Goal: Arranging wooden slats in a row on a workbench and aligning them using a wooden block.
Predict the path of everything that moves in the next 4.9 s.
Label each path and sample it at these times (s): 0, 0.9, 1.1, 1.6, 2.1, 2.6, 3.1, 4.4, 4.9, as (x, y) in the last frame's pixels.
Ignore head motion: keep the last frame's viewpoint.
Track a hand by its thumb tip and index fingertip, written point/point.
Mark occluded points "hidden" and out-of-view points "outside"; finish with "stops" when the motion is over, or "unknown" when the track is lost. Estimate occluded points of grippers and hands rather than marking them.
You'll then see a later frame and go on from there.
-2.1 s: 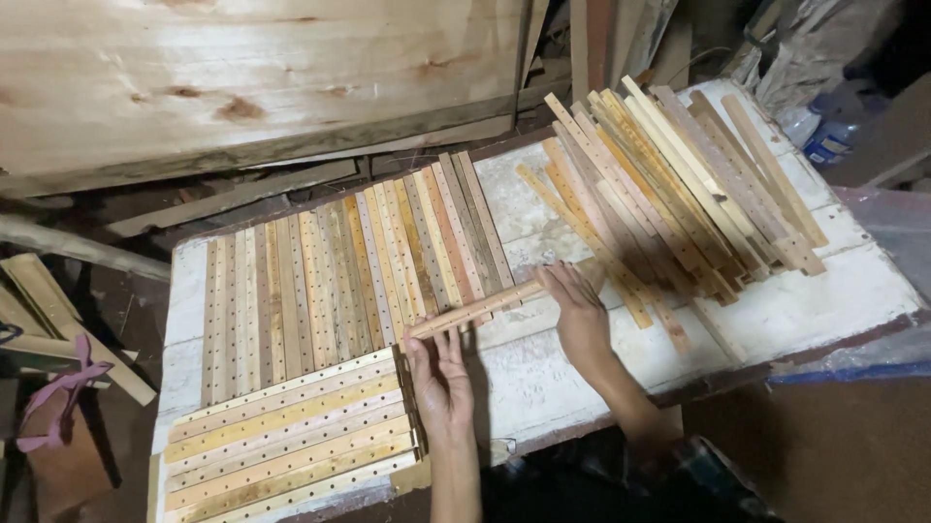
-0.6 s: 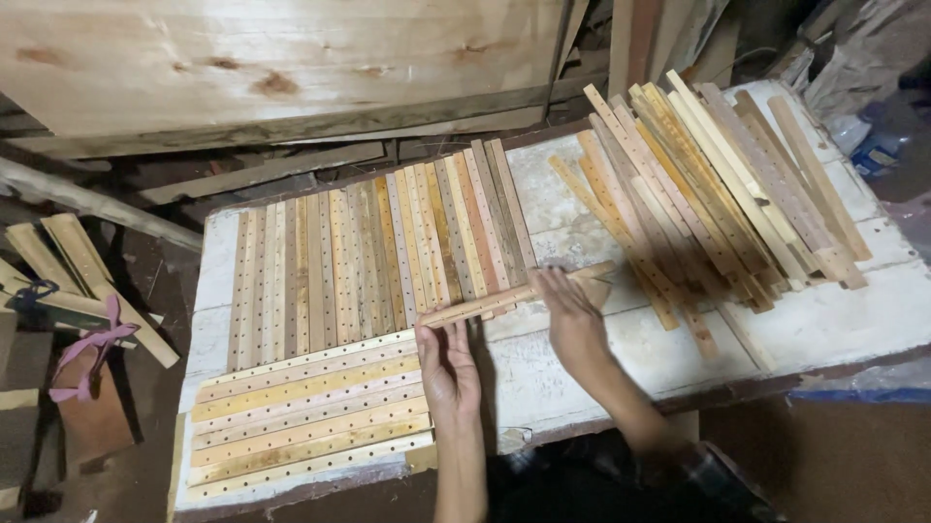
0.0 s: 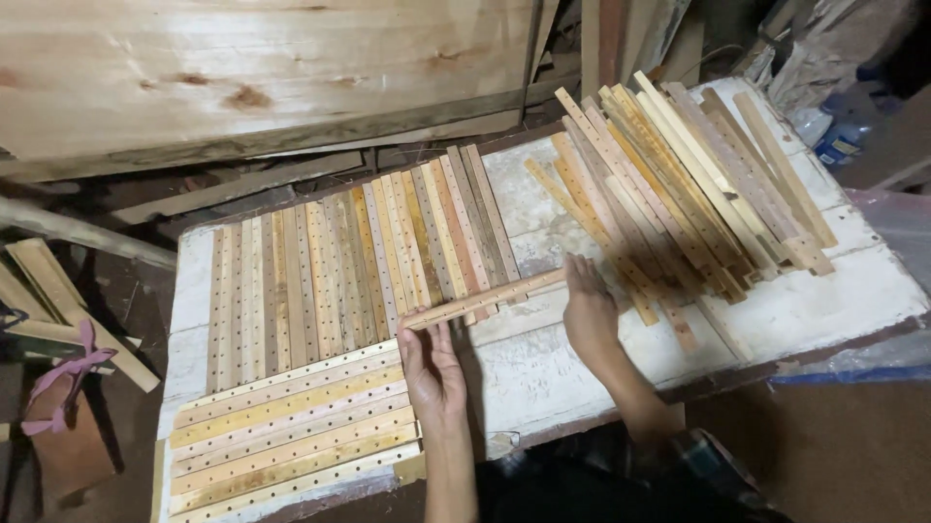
folded tan sandpaper disc: (599, 283) (611, 290) (592, 299) (481, 325) (547, 302) (607, 293) (597, 299) (559, 300) (603, 294)
right hand: (579, 293)/(570, 258) (583, 281)/(582, 252) (561, 301)/(548, 270) (428, 351)/(406, 329) (510, 312)/(491, 287) (578, 291)/(573, 255) (589, 312)/(562, 257) (529, 313)/(516, 277) (593, 314)/(562, 260)

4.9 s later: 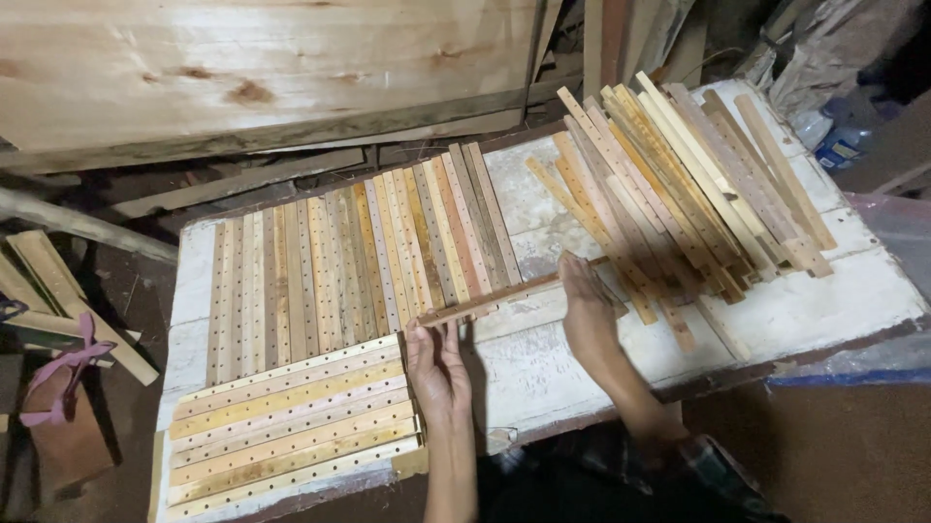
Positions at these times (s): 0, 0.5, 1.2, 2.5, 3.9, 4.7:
folded tan sandpaper disc: (604, 293) (591, 293) (611, 284) (503, 323) (572, 296) (550, 311)
left hand: (422, 330)/(417, 319) (424, 331)/(415, 321) (413, 328)/(405, 311) (403, 340)/(396, 321) (420, 338)/(412, 323) (414, 336)/(407, 320)
right hand: (594, 313)/(563, 259) (585, 313)/(547, 263) (602, 308)/(580, 256) (468, 341)/(439, 316) (567, 323)/(517, 275) (541, 342)/(496, 292)

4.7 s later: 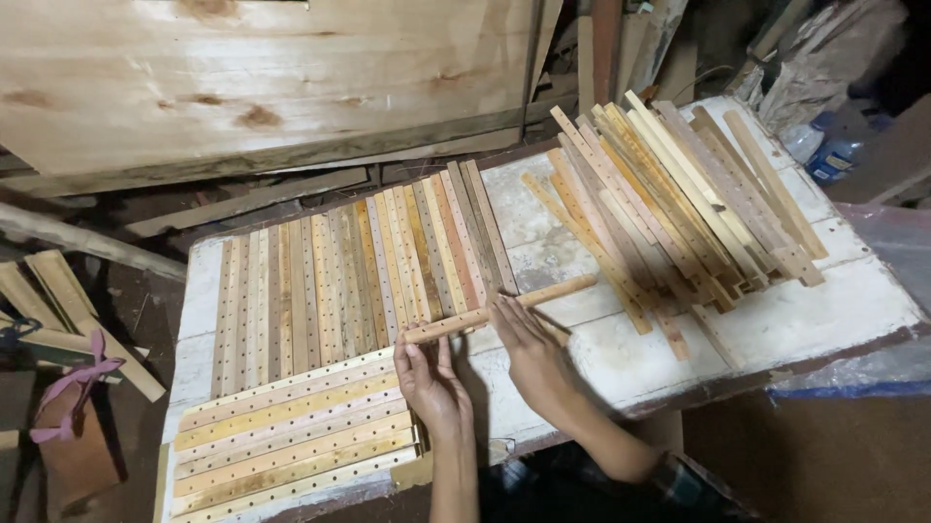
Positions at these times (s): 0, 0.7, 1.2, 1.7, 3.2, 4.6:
pale pinkish drilled wooden slat: (495, 311) (501, 314) (505, 312) (507, 309) (502, 314) (295, 364)
folded tan sandpaper disc: (544, 323) (581, 311) (479, 340) (485, 336) (604, 308) (442, 343)
left hand: (411, 347)/(404, 332) (411, 350)/(406, 339) (416, 353)/(409, 341) (421, 346)/(415, 337) (415, 355)/(409, 343) (145, 415)/(175, 399)
right hand: (536, 354)/(491, 304) (561, 324)/(536, 289) (443, 366)/(413, 341) (451, 360)/(417, 333) (593, 324)/(564, 274) (448, 323)/(436, 309)

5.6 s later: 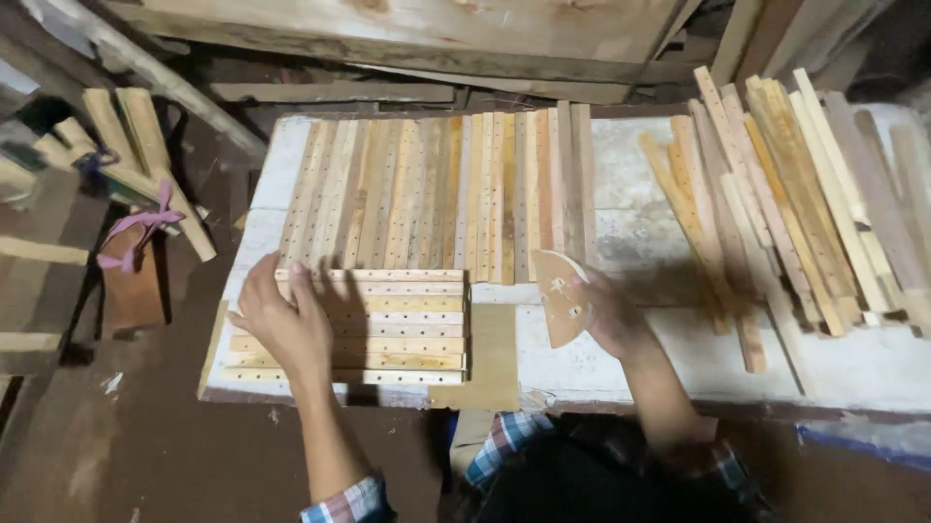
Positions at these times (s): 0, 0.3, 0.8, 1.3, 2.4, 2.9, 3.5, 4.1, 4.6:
folded tan sandpaper disc: (563, 296) (683, 345) (720, 324) (726, 305) (690, 289) (689, 290) (585, 287) (580, 278) (576, 289)
yellow drilled wooden slat: (682, 212) (682, 212) (682, 212) (667, 209) (593, 265) stops
left hand: (298, 268)/(279, 257) (610, 285)/(618, 273) (694, 311)/(722, 288) (689, 286)/(697, 269) (504, 270)/(501, 248) (498, 279)/(489, 258) (505, 276)/(491, 260) (496, 273)/(498, 264) (499, 280)/(500, 268)
right hand: (563, 276)/(554, 266) (708, 328)/(703, 318) (754, 316)/(747, 302) (761, 305)/(755, 285) (676, 298)/(666, 247) (669, 305)/(663, 246) (549, 295)/(534, 265) (541, 291)/(519, 266) (583, 299)/(556, 262)

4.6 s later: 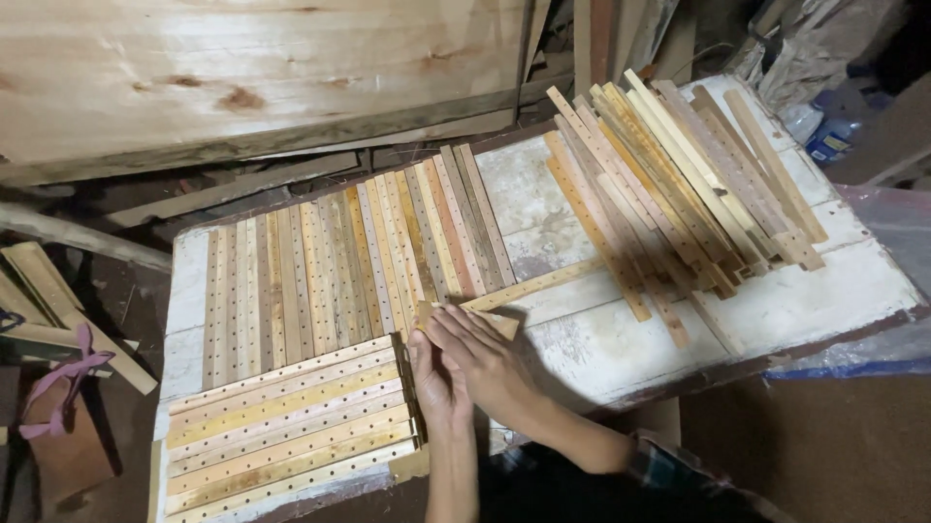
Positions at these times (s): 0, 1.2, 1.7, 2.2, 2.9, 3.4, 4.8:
folded tan sandpaper disc: (492, 323) (600, 289) (498, 321) (490, 322) (570, 298) (595, 290) (506, 324)
right hand: (502, 329)/(465, 303) (597, 316)/(567, 264) (467, 344)/(437, 322) (518, 317)/(496, 290) (568, 325)/(522, 271) (592, 312)/(555, 262) (472, 344)/(442, 316)

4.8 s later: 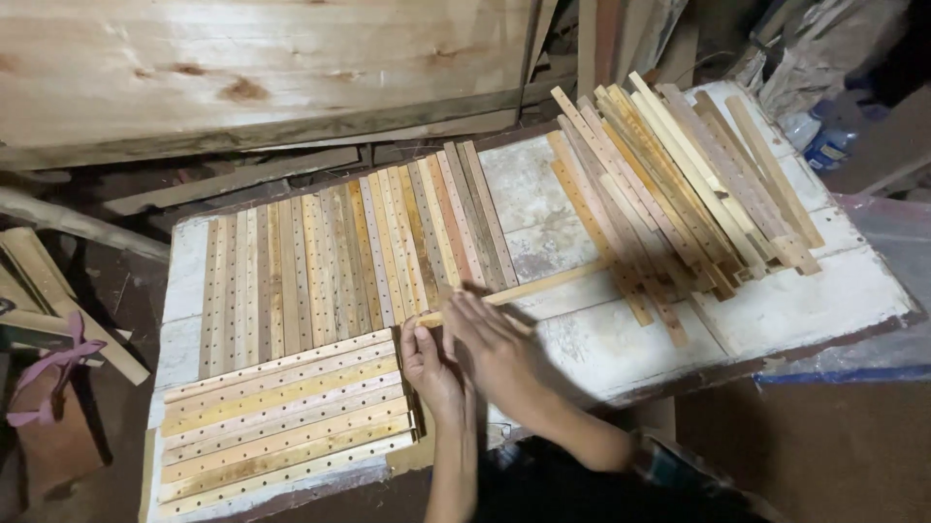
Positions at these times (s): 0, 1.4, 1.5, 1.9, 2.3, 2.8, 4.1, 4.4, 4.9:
folded tan sandpaper disc: (506, 317) (559, 292) (525, 308) (589, 283) (605, 280) (607, 281) (594, 281) (516, 304) (595, 282)
left hand: (421, 329)/(421, 319) (411, 329)/(405, 313) (414, 333)/(402, 312) (415, 334)/(408, 310) (414, 335)/(407, 315) (419, 336)/(410, 314) (427, 334)/(418, 316) (429, 335)/(416, 318) (416, 330)/(408, 316)
right hand: (472, 337)/(443, 308) (558, 321)/(521, 275) (518, 339)/(476, 302) (590, 318)/(551, 261) (605, 303)/(588, 252) (607, 307)/(588, 247) (594, 321)/(562, 258) (509, 337)/(474, 302) (580, 299)/(562, 259)

